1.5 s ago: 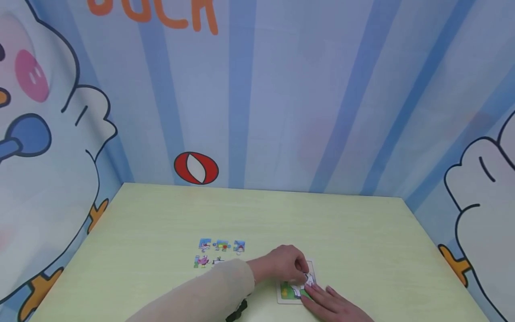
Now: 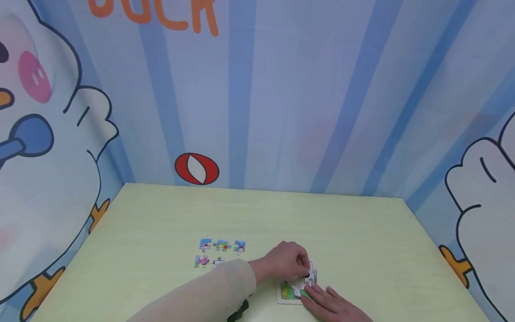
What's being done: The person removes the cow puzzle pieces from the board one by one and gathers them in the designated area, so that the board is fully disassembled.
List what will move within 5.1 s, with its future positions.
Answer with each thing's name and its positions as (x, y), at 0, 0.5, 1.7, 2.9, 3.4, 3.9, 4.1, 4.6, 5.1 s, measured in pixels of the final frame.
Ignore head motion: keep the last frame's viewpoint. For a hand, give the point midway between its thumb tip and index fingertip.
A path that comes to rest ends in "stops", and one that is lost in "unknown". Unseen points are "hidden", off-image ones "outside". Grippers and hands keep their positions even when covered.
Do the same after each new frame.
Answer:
black-and-white cow rump puzzle piece: (310, 276) (301, 267) (245, 246) (236, 264) stops
left hand: (303, 263) (295, 254) (244, 237) (236, 253) (235, 255) (228, 254) (224, 259) stops

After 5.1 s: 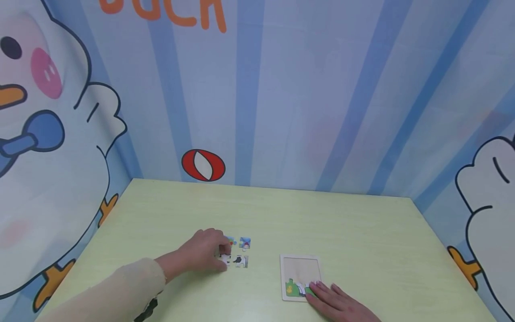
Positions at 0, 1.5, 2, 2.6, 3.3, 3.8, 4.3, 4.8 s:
left hand: (229, 254) (289, 277) (290, 277) (289, 277) (289, 278) (289, 278) (291, 276) (293, 275)

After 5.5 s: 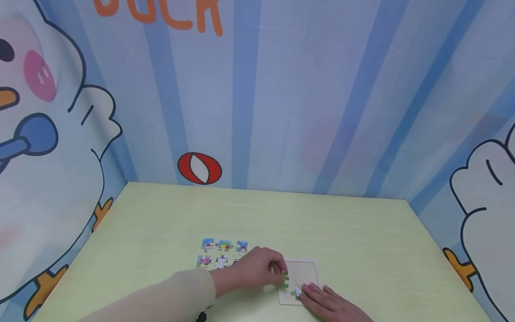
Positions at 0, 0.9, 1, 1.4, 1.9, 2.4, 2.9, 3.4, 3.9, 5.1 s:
green and yellow corner puzzle piece: (284, 281) (238, 274) (233, 273) (217, 281) (206, 289) (201, 292) (200, 292) (198, 291) (197, 290) (197, 285)
left hand: (282, 270) (240, 263) (236, 263) (221, 271) (211, 277) (208, 279) (207, 282) (205, 284) (204, 282) (201, 280)

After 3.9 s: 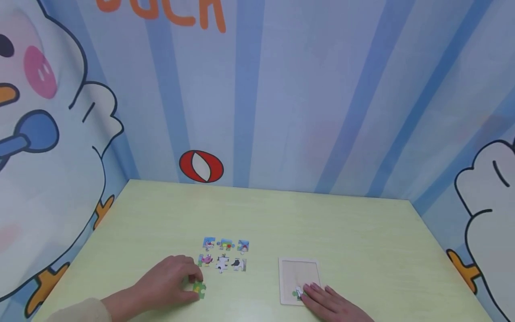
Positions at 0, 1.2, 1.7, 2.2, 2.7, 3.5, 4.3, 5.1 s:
left hand: (205, 281) (202, 279) (203, 279) (203, 279) (230, 267) (279, 274) (288, 283) (298, 283)

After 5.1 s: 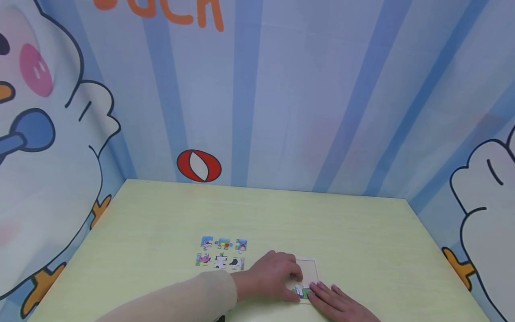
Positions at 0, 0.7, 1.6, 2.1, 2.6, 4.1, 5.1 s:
green puzzle piece with cow legs: (300, 292) (300, 292) (301, 291) (301, 291) (301, 292) (305, 291) (275, 274)
left hand: (296, 282) (299, 284) (298, 283) (298, 283) (298, 283) (299, 279) (273, 262)

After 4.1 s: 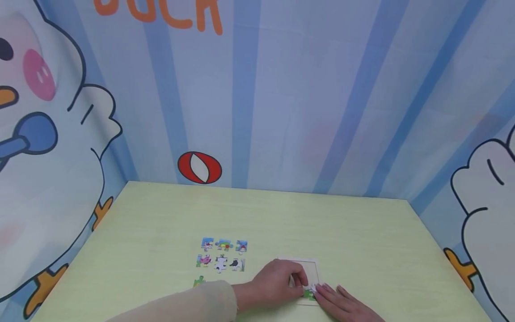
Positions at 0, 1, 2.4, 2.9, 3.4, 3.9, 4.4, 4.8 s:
green puzzle piece with cow legs: (305, 292) (274, 275) (234, 284) (231, 289) stops
left hand: (300, 280) (274, 263) (236, 272) (233, 277) (231, 277) (231, 276) (231, 283) (229, 282)

